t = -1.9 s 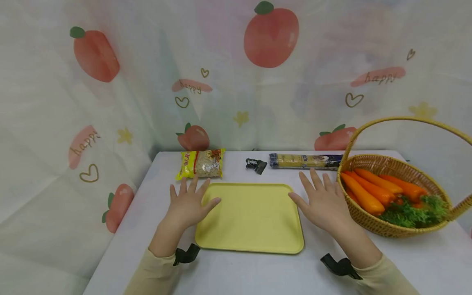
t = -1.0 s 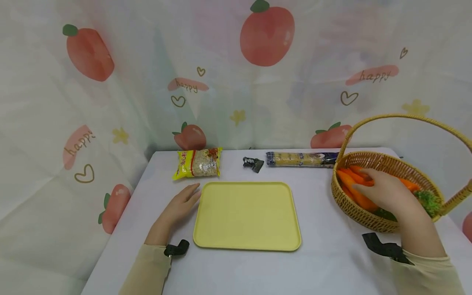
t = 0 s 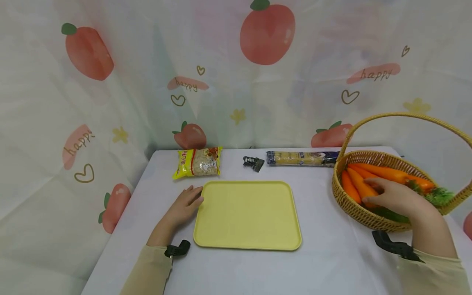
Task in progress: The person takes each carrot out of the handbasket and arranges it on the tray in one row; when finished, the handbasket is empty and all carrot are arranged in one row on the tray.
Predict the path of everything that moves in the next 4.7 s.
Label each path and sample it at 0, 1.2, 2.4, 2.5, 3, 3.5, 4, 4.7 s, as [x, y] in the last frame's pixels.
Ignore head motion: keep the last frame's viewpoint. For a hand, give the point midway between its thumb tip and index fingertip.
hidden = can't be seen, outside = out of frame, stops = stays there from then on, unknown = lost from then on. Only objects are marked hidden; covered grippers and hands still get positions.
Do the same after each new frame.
orange carrot with green leaves: [363, 188] [360, 176] [283, 175] [276, 176] [251, 187] [227, 202] [210, 207] [206, 207]
right hand: [370, 189] [367, 174] [291, 179] [285, 181] [258, 190] [233, 202] [216, 207] [213, 207]

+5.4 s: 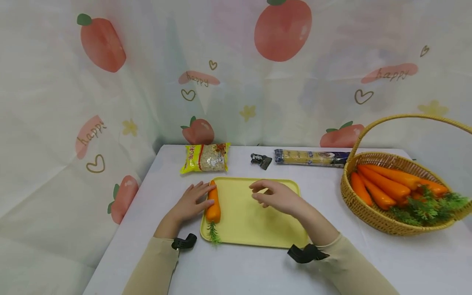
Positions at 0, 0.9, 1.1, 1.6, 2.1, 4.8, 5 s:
orange carrot with green leaves: [385, 182] [385, 182] [385, 182] [380, 183] [376, 185] hidden [369, 174]
right hand: [260, 192] [387, 166] [395, 169] unknown

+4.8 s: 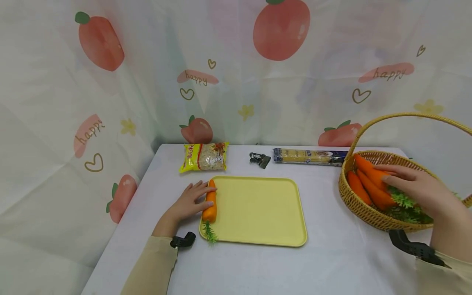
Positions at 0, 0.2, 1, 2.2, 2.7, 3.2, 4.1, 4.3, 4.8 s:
orange carrot with green leaves: hidden [366, 172] [301, 171] [227, 199] [223, 200] stops

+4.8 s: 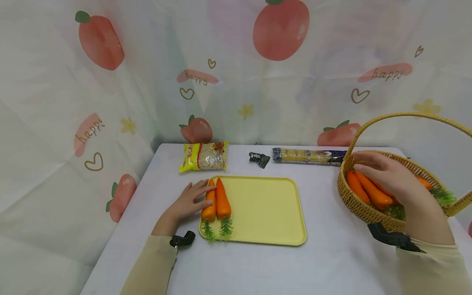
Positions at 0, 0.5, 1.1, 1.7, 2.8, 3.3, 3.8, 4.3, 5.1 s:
orange carrot with green leaves: [381, 180] [381, 180] [379, 180] [379, 180] [378, 170] [357, 166] [312, 171] [273, 185] [242, 195]
right hand: [360, 162] [390, 163] [383, 175] [384, 177] [388, 168] [368, 168] [321, 170] [280, 184] [249, 194]

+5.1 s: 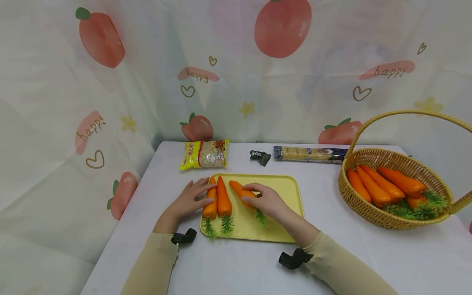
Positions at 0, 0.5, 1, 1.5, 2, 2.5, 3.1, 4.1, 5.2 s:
right hand: [250, 192] [243, 193] [242, 194] [240, 197] [242, 195] [250, 194] [263, 186] [369, 165] [360, 175]

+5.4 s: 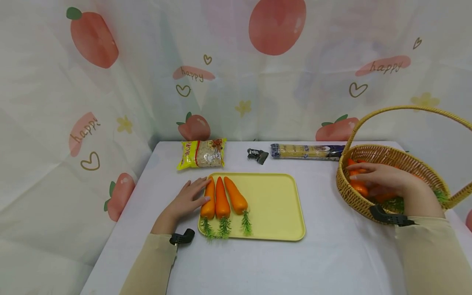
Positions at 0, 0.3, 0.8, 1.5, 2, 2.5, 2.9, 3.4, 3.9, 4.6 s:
orange carrot with green leaves: [357, 179] [357, 178] [361, 173] [360, 167] [320, 171] [282, 182] [264, 187] [250, 193] [247, 194] [245, 194]
right hand: [356, 173] [359, 175] [364, 169] [363, 163] [322, 169] [284, 179] [268, 183] [256, 188] [253, 190] [252, 189]

